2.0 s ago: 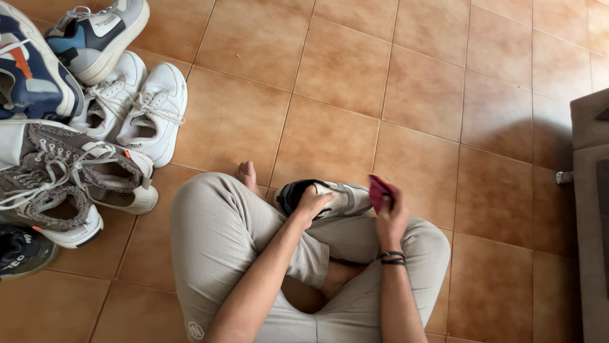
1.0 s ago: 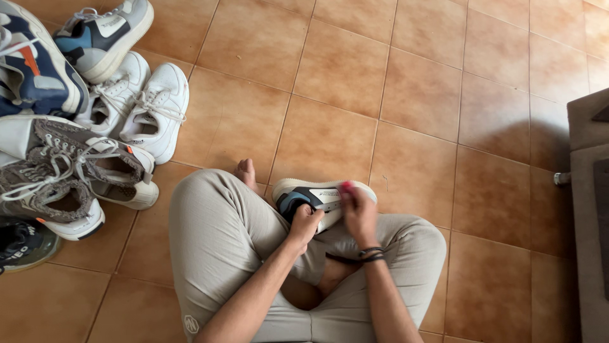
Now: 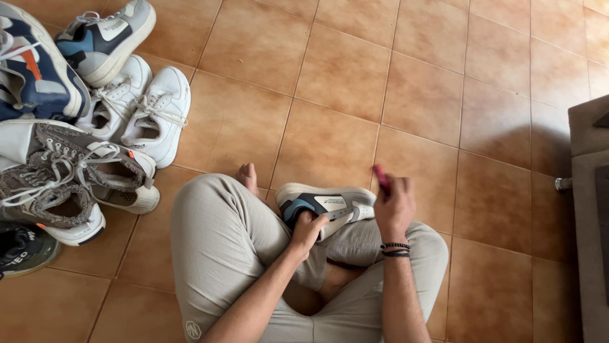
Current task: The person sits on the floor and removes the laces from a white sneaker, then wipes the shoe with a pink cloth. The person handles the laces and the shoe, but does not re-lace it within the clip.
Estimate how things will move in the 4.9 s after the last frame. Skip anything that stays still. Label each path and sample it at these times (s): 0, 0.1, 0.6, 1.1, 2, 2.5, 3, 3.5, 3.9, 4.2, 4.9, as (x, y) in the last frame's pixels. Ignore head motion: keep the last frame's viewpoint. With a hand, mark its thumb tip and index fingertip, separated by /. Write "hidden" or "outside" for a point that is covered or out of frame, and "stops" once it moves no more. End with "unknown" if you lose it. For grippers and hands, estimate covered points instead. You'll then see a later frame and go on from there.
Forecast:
white, gray and blue sneaker: (325, 205) (324, 205) (327, 206) (320, 212) (326, 214) (332, 208) (334, 212) (324, 205) (320, 199) (328, 198) (341, 222)
pink cloth: (382, 178) (359, 186) (389, 181) (322, 190) (355, 191) (318, 191) (353, 188) (318, 183) (342, 183) (304, 189) (351, 194)
left hand: (326, 217)/(322, 224) (324, 208)/(324, 218) (332, 216)/(324, 223) (331, 229)/(324, 230) (334, 227)/(323, 231) (315, 229)/(311, 219) (318, 232)/(317, 176) (312, 224)/(309, 172) (307, 216)/(300, 165) (312, 207)/(305, 166) (344, 218)/(354, 174)
right hand: (377, 185)/(380, 178) (360, 190)/(365, 184) (379, 189)/(383, 184) (322, 200)/(320, 195) (355, 193)/(355, 191) (315, 201)/(319, 199) (351, 188)/(355, 193) (317, 191)/(321, 193) (338, 185)/(341, 191) (301, 204)/(301, 200) (345, 202)/(344, 199)

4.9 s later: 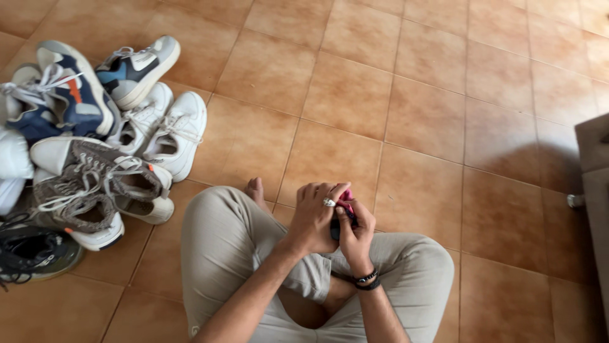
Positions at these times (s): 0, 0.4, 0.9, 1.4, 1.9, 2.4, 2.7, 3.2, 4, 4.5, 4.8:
white, gray and blue sneaker: (335, 225) (371, 216) (382, 217) (388, 226) (379, 222) (382, 206) (383, 196) (348, 195) (370, 212) (381, 217) (373, 221)
pink cloth: (346, 202) (379, 196) (392, 196) (402, 192) (386, 183) (399, 169) (384, 176) (342, 189) (356, 199) (361, 209) (391, 207)
left hand: (338, 223)/(346, 180) (374, 219)/(384, 171) (387, 235)/(409, 177) (394, 236)/(404, 175) (387, 207)/(384, 159) (389, 217)/(381, 172) (374, 200)/(368, 162) (320, 177)/(315, 167) (338, 203)/(330, 184) (355, 223)/(342, 195) (356, 221)/(343, 197)
right hand: (341, 210)/(341, 207) (378, 198)/(374, 194) (396, 187)/(390, 182) (403, 188)/(403, 189) (382, 200)/(385, 194) (393, 180)/(396, 175) (379, 194)/(377, 185) (342, 199)/(346, 195) (359, 211)/(359, 204) (360, 222)/(360, 214) (396, 213)/(396, 207)

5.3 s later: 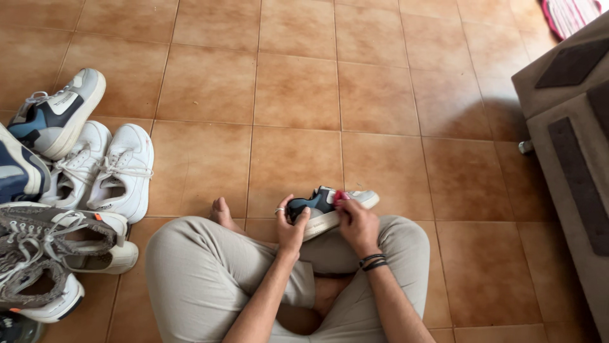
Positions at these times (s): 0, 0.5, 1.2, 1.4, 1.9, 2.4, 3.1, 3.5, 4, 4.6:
white, gray and blue sneaker: (326, 211) (325, 201) (313, 205) (314, 204) (298, 206) (305, 209) stops
pink cloth: (340, 198) (309, 205) (313, 197) (350, 191) (335, 191) (336, 187) (308, 194) (319, 191) (339, 188) (325, 186)
left hand: (307, 209)/(293, 196) (296, 204)/(284, 191) (290, 200)/(276, 186) (295, 201)/(280, 184) (287, 204)/(270, 203) (309, 207)/(296, 205) (299, 206)/(292, 214) (298, 207)/(295, 210) (315, 220)/(303, 219) (318, 223)/(305, 225)
right hand: (343, 210)/(341, 204) (317, 222)/(310, 217) (319, 210)/(318, 205) (349, 194)/(354, 192) (333, 191)/(337, 194) (332, 188)/(334, 189) (306, 200)/(306, 200) (327, 200)/(325, 196) (338, 187)/(342, 188) (324, 190)/(327, 186)

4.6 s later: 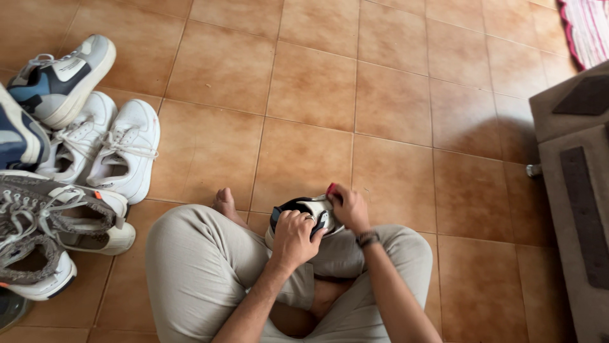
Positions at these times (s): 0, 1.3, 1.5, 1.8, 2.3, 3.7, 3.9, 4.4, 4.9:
white, gray and blue sneaker: (317, 213) (317, 214) (319, 218) (313, 225) (316, 216) (319, 227) (319, 227) (316, 220) (312, 192)
pink cloth: (333, 191) (338, 188) (300, 198) (334, 187) (344, 194) (353, 191) (362, 199) (361, 212) (357, 201)
left hand: (325, 230)/(311, 229) (318, 219)/(309, 223) (318, 225)/(311, 228) (327, 245)/(321, 254) (292, 212)/(278, 185) (297, 248)/(303, 236) (294, 248)/(300, 235) (281, 241)/(280, 200) (283, 209)/(271, 168)
right hand: (332, 194)/(335, 191) (337, 189)/(337, 188) (301, 198)/(301, 197) (333, 186)/(333, 186) (342, 195)/(347, 194) (352, 190)/(352, 191) (360, 192)/(361, 193) (356, 195)/(360, 195) (360, 173)/(363, 175)

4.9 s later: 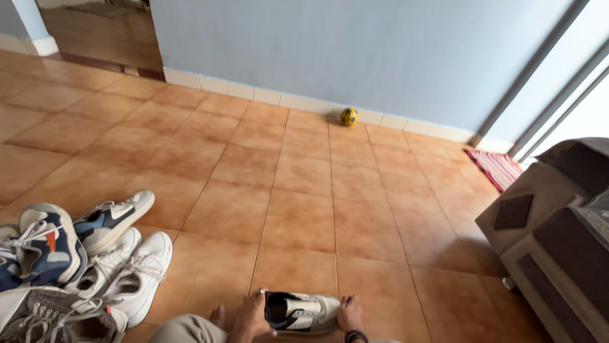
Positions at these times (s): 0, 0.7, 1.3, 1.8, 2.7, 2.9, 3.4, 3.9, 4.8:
white, gray and blue sneaker: (302, 313) (304, 295) (292, 285) (293, 283) (298, 286) (296, 291) (298, 291) (301, 291) (308, 298)
pink cloth: (345, 318) (335, 298) (308, 304) (330, 275) (290, 275) (301, 275) (314, 285) (339, 292) (344, 276)
left hand: (274, 333)/(264, 290) (293, 298)/(272, 277) (281, 279)/(274, 277) (284, 278)/(274, 281) (287, 284)/(267, 285) (288, 286)/(270, 286) (288, 282)/(265, 271) (288, 284)/(271, 271) (297, 307)/(287, 278)
right hand: (343, 289)/(346, 291) (330, 280)/(333, 276) (300, 291)/(303, 277) (329, 270)/(331, 271) (288, 281)/(290, 279) (306, 284)/(306, 278) (312, 295)/(315, 289) (337, 283)/(342, 287) (340, 270)/(343, 274)

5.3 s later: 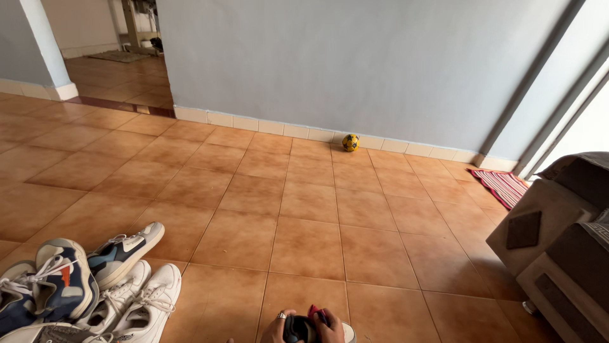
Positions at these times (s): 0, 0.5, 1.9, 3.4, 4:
white, gray and blue sneaker: (306, 331) (312, 337) outside outside outside
pink cloth: (316, 313) (326, 322) (336, 321) (319, 338) outside
left hand: (302, 338)/(293, 308) (297, 333)/(287, 315) outside/(295, 324) outside/(293, 336) outside
right hand: (312, 311)/(313, 312) (317, 326)/(324, 318) (336, 332)/(336, 324) outside/(320, 338) outside

